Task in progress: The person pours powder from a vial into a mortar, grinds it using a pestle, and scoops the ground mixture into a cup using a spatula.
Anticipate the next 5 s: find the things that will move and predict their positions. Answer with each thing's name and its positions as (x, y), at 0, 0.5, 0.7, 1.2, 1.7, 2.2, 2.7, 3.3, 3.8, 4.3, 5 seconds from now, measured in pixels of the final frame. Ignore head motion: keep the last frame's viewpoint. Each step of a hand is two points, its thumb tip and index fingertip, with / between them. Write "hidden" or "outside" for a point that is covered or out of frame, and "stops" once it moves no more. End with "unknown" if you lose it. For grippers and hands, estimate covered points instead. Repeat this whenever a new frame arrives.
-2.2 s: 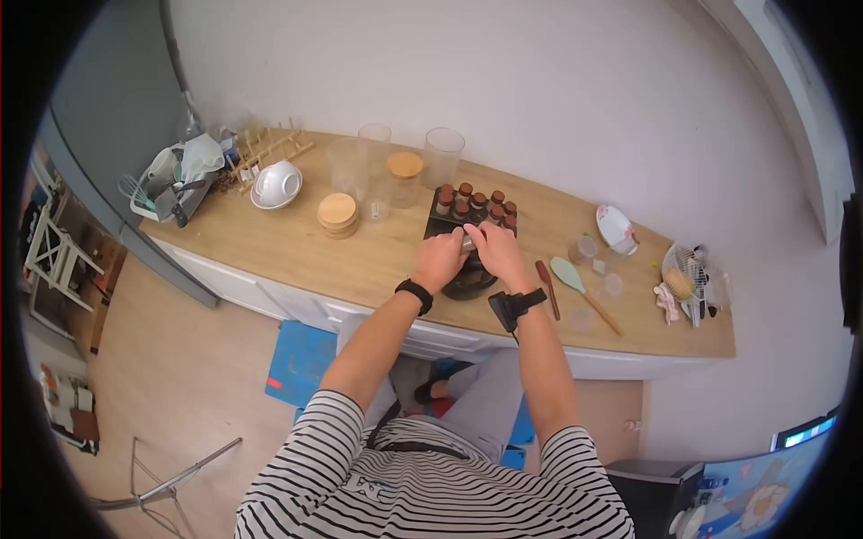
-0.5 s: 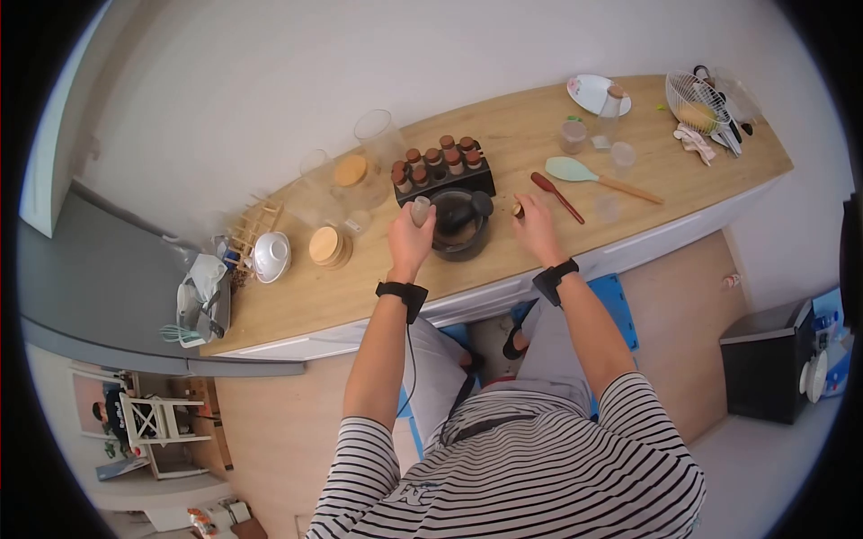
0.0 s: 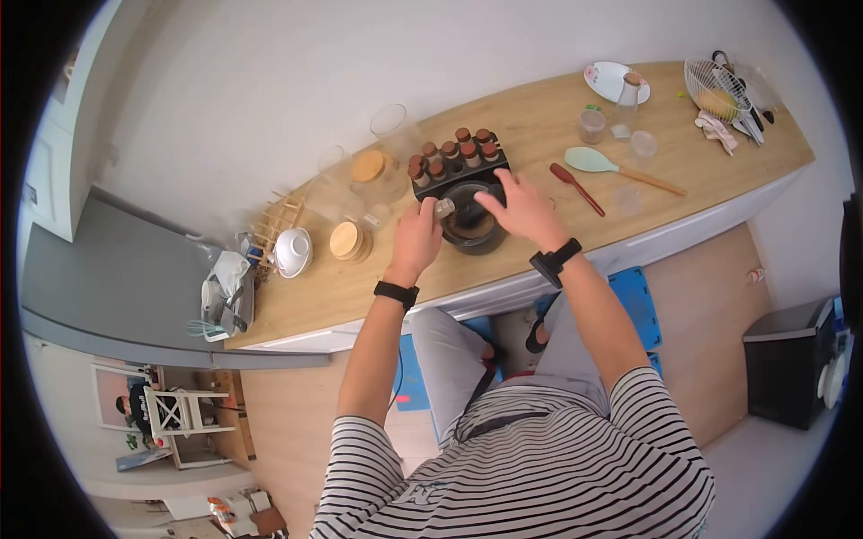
clear glass spice vial: (441, 210) (446, 217) (453, 220) (455, 223) (455, 217) (453, 216) (455, 209) (449, 209) (445, 211) (443, 216) (439, 210)
left hand: (439, 220)/(437, 202) (429, 222)/(441, 205) (437, 224)/(448, 205) (441, 231)/(451, 211) (454, 212)/(442, 201) (451, 219)/(444, 202) (455, 211)/(447, 186) (446, 200)/(433, 181) (435, 219)/(439, 197) (427, 228)/(437, 212) (430, 201)/(415, 207)
right hand: (490, 188)/(505, 175) (472, 178)/(493, 177) (472, 177)/(494, 178) (477, 180)/(496, 183) stops

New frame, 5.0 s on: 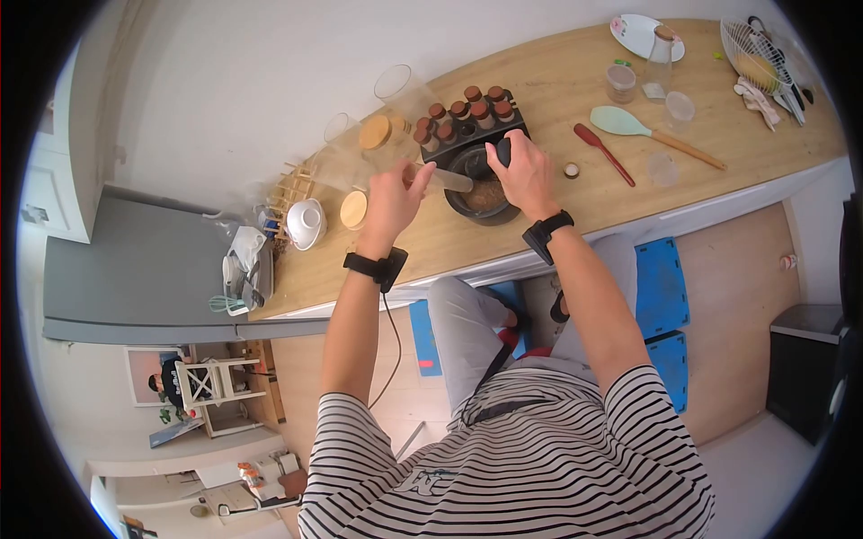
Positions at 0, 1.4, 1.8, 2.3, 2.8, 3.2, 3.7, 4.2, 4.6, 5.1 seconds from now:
clear glass spice vial: (445, 179) (452, 193) (452, 180) (461, 172) (467, 174) (460, 182) (461, 168) (460, 167) (463, 164) (479, 97)
brown vial cap: (572, 170) (566, 172) (553, 131) (442, 150) (456, 163) (444, 171) (441, 164) (466, 154) (469, 152) (515, 93)
left hand: (433, 170)/(418, 177) (449, 217)/(439, 203) (464, 196)/(446, 190) (472, 179)/(457, 178) (471, 185)/(464, 184) (472, 191)/(466, 186) (462, 178)/(450, 176) (459, 178)/(446, 177) (462, 174)/(449, 168) (448, 171)/(450, 165)
right hand: (489, 147)/(510, 142) (566, 175)/(567, 159) (546, 139)/(551, 124) (457, 147)/(461, 139) (474, 165)/(452, 154) (459, 173)/(442, 168) (446, 157)/(438, 147) (471, 162)/(466, 150) (473, 165)/(466, 149) (509, 96)/(515, 81)

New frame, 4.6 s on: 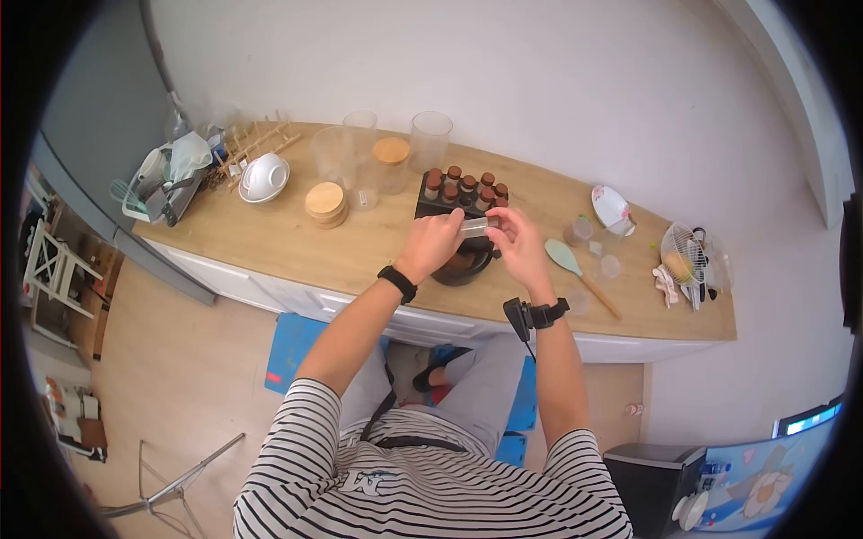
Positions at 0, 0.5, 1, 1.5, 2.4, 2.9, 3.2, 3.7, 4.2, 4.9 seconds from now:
clear glass spice vial: (472, 228) (512, 190) (471, 185) (470, 191) (466, 200) stops
brown vial cap: (494, 224) (541, 205) (483, 185) (475, 172) (470, 190) stops
black stone pestle: (480, 245) (480, 245) (480, 245) (480, 245) (479, 243) (459, 249) (475, 242) (446, 249) (453, 225) (447, 224)
left hand: (461, 233)/(456, 223) (437, 222)/(437, 218) (434, 223)/(436, 220) (434, 222)/(436, 220) (434, 223)/(437, 222) (434, 223)/(437, 221) (432, 222)/(436, 221) (428, 213)/(432, 223) (445, 215)/(442, 222) (444, 218)/(445, 218)
right hand: (485, 234)/(486, 219) (533, 204)/(542, 197) (478, 190)/(484, 177) (479, 177)/(479, 165) (477, 232)/(496, 231) (453, 239)/(472, 230) (473, 227)/(490, 223) (442, 240)/(455, 229) (448, 221)/(465, 218) (443, 222)/(458, 219)

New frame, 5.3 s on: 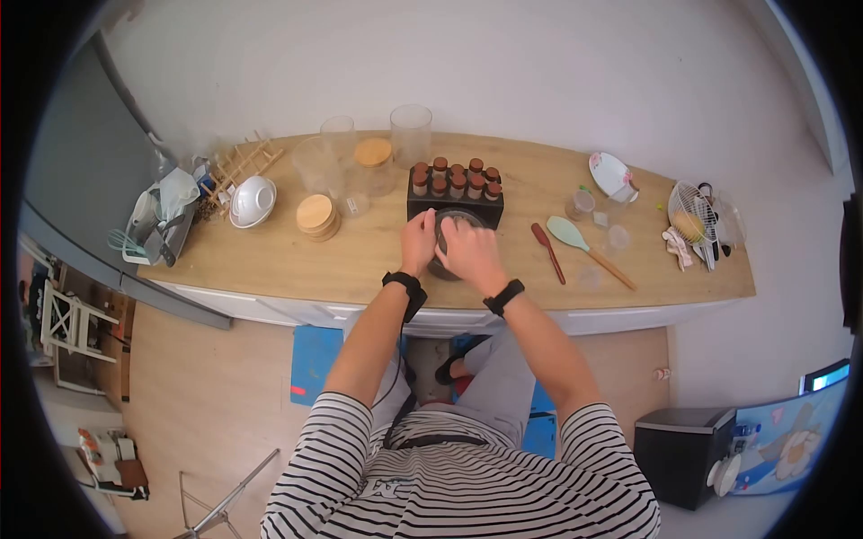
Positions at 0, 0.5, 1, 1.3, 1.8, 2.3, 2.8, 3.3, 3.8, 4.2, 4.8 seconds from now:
black stone pestle: (444, 240) (446, 229) (473, 233) (437, 220) (453, 227) (469, 237) (466, 237) (451, 234) (441, 252) (444, 214) (431, 229)
right hand: (441, 238)/(455, 225) (439, 231)/(454, 218) (466, 220)/(483, 217) (434, 215)/(449, 211) (445, 214)/(461, 202) (465, 227)/(479, 222) (463, 225)/(477, 220) (445, 226)/(460, 216) (438, 243)/(449, 232) (437, 212)/(451, 201) (432, 221)/(448, 208)

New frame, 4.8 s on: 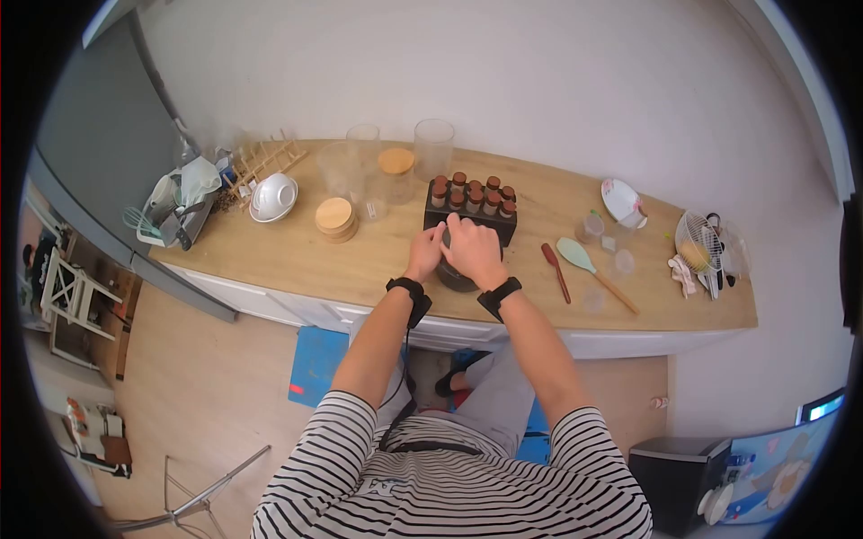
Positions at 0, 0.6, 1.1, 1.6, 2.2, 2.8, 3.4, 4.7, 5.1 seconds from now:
black stone pestle: (446, 240) (462, 258) (464, 241) (458, 232) (454, 237) (460, 241) (482, 238) (485, 233) (458, 246)
right hand: (448, 233)/(464, 221) (461, 244)/(474, 235) (460, 240)/(474, 230) (455, 231)/(472, 226) (454, 232)/(470, 227) (459, 230)/(473, 222) (481, 227)/(495, 222) (484, 221)/(497, 215) (457, 240)/(469, 230)

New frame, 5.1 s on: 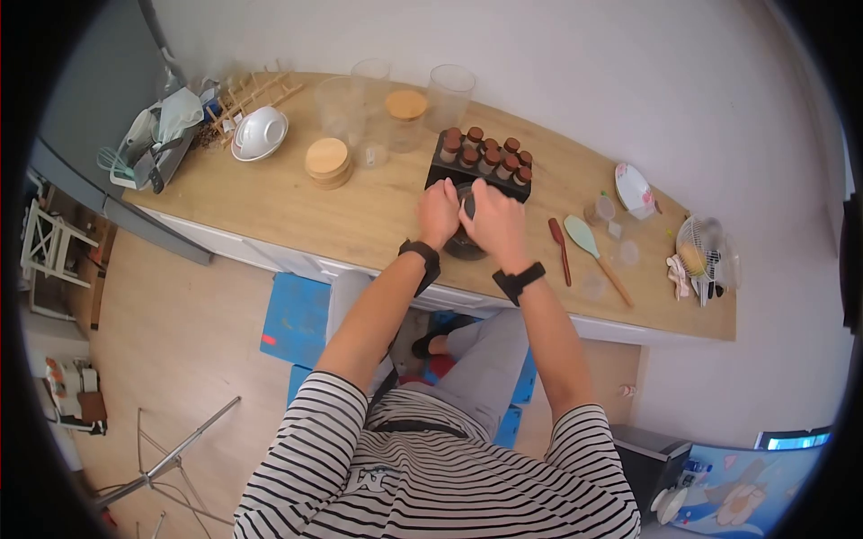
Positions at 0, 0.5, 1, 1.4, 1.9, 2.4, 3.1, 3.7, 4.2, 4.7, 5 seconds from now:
black stone pestle: (468, 210) (491, 209) (480, 220) (483, 215) (485, 214) (485, 211) (471, 229) (469, 204) (470, 202) (477, 203) (473, 228)
right hand: (468, 204)/(483, 195) (490, 198)/(506, 195) (481, 209)/(497, 204) (477, 205)/(496, 201) (482, 209)/(502, 205) (486, 202)/(504, 201) (469, 216)/(489, 215) (468, 196)/(487, 191) (469, 199)/(487, 192) (477, 193)/(496, 188) (472, 217)/(491, 211)

